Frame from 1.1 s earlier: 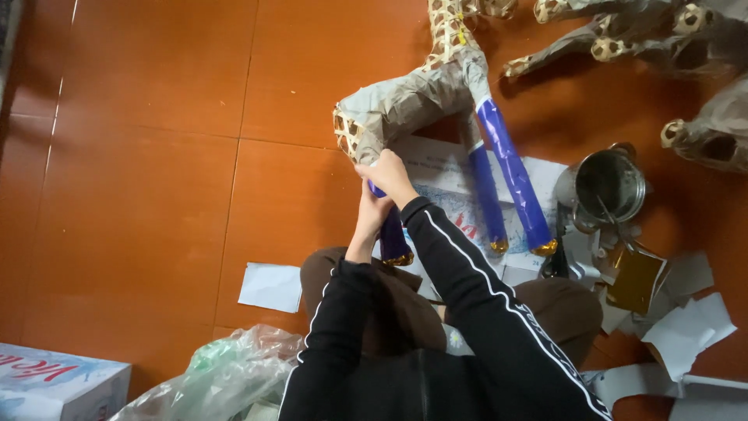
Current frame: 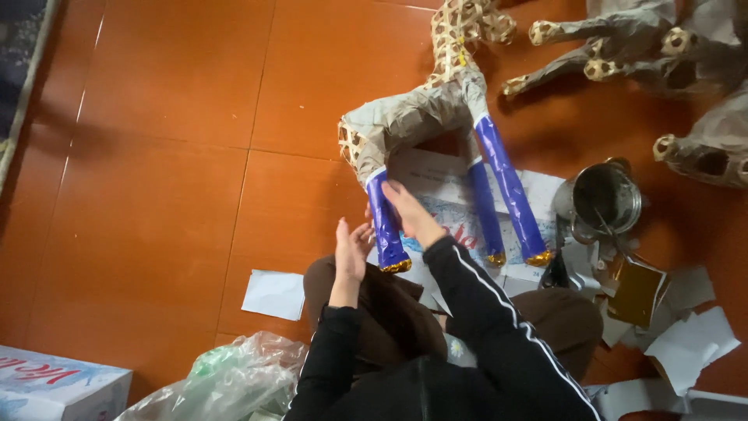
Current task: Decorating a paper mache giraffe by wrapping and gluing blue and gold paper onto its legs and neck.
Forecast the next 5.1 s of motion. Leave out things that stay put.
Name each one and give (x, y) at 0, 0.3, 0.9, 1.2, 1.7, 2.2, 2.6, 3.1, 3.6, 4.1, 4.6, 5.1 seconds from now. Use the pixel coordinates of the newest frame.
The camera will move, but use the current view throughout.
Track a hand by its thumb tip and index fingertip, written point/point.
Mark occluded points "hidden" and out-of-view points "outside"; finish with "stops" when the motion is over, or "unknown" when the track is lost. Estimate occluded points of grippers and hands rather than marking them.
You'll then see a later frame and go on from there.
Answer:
woven paper mache giraffe with blue legs: (421, 117) (418, 116) (351, 47) (339, 110) (338, 116) (331, 117) (341, 112) (348, 133) stops
long white-backed paper strip: hidden hidden hidden hidden hidden hidden hidden (515, 341) (497, 329) (493, 318) (476, 332) (483, 332)
left hand: (334, 216)/(364, 220) (370, 226)/(349, 218) (352, 227)/(315, 187) (360, 236)/(317, 205) (368, 194)/(369, 181) (391, 183)/(361, 164) (393, 191)/(366, 163) (433, 299)/(434, 288) (436, 274)/(431, 269) (428, 256)/(429, 230) (477, 322)/(474, 316) (481, 318)/(478, 314)
right hand: (378, 178)/(384, 180) (382, 227)/(385, 212) (411, 250)/(410, 186) (384, 251)/(395, 198) (383, 252)/(391, 203) (383, 250)/(391, 206) (392, 248)/(399, 203) (468, 309)/(471, 281) (494, 309)/(492, 286) (516, 323)/(515, 320) (497, 318)/(496, 323) (489, 310)/(485, 317)

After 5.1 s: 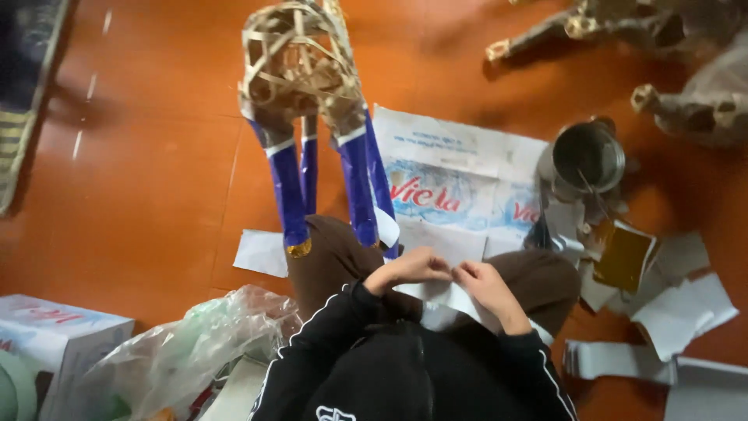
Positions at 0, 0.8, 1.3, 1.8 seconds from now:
long white-backed paper strip: (450, 292) (445, 269) (434, 290) (438, 242)
left hand: (448, 279)/(446, 276) (412, 222)/(434, 240) (445, 284)/(450, 250) (450, 241)/(442, 215)
right hand: (456, 271)/(453, 279) (348, 337)/(369, 323) (351, 308)/(360, 298) (467, 227)/(471, 219)

